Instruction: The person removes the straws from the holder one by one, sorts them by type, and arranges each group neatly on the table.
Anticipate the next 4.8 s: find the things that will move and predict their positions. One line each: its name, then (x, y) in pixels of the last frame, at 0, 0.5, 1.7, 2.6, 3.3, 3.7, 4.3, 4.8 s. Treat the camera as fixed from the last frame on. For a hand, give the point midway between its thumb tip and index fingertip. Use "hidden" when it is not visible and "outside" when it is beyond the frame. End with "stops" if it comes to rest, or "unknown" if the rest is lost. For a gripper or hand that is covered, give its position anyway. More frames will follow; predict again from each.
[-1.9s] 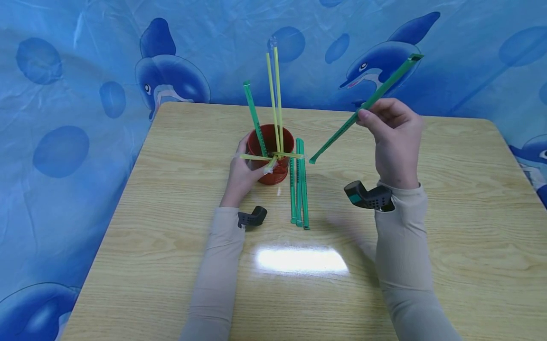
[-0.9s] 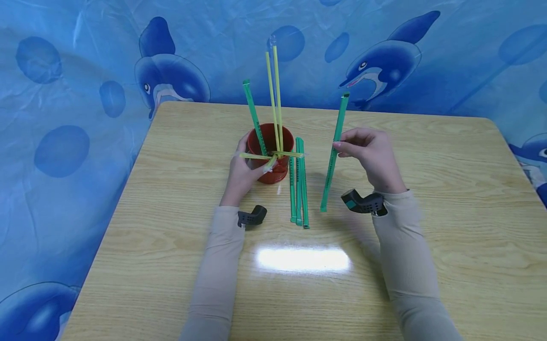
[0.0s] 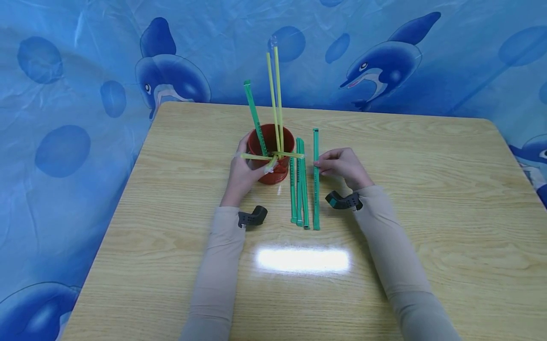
right hand: (321, 162) (317, 165) (315, 169) (317, 161) (314, 142) (306, 134) (289, 127) (271, 121)

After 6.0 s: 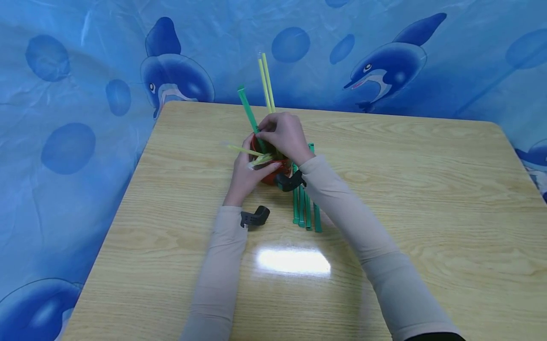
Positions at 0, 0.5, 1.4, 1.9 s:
green wrapped straw: (255, 128) (257, 125) (277, 106) (293, 95)
right hand: (262, 131) (264, 129) (281, 107) (297, 95)

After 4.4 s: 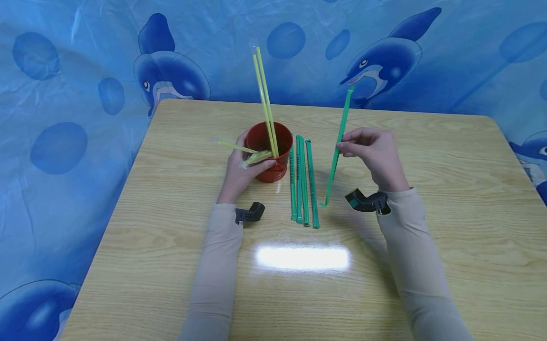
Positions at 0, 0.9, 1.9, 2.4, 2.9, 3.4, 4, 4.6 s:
green wrapped straw: (337, 151) (324, 180) (316, 183) stops
right hand: (344, 142) (329, 168) (320, 171) (317, 171) (319, 171) (320, 167) (316, 142) (293, 120)

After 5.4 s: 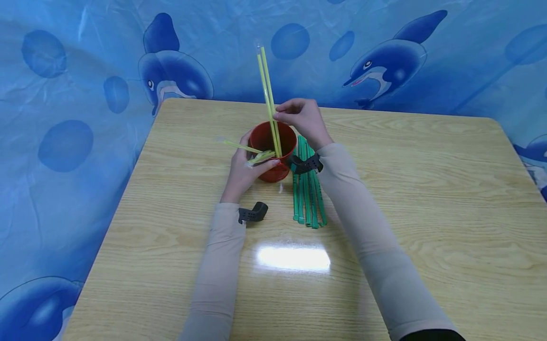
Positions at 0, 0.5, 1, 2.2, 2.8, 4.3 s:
yellow wrapped straw: (272, 100) (274, 101) (280, 99) (293, 93) (300, 88) (345, 77)
right hand: (278, 112) (278, 112) (284, 110) (295, 101) (302, 95) (348, 78)

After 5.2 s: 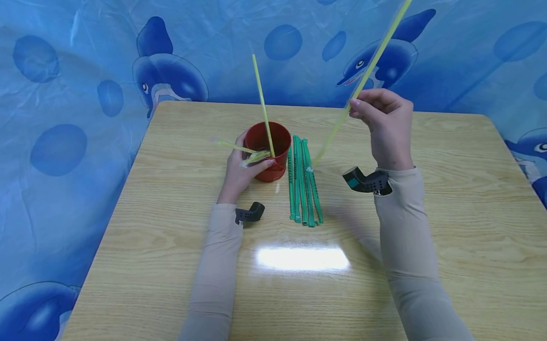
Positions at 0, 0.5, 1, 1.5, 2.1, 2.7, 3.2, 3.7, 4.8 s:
yellow wrapped straw: (358, 90) (354, 114) (347, 142) (342, 159) (339, 170) (335, 177) (335, 182) stops
right hand: (358, 99) (358, 116) (351, 137) (347, 153) (344, 163) (341, 170) (340, 172) (340, 172) (344, 169)

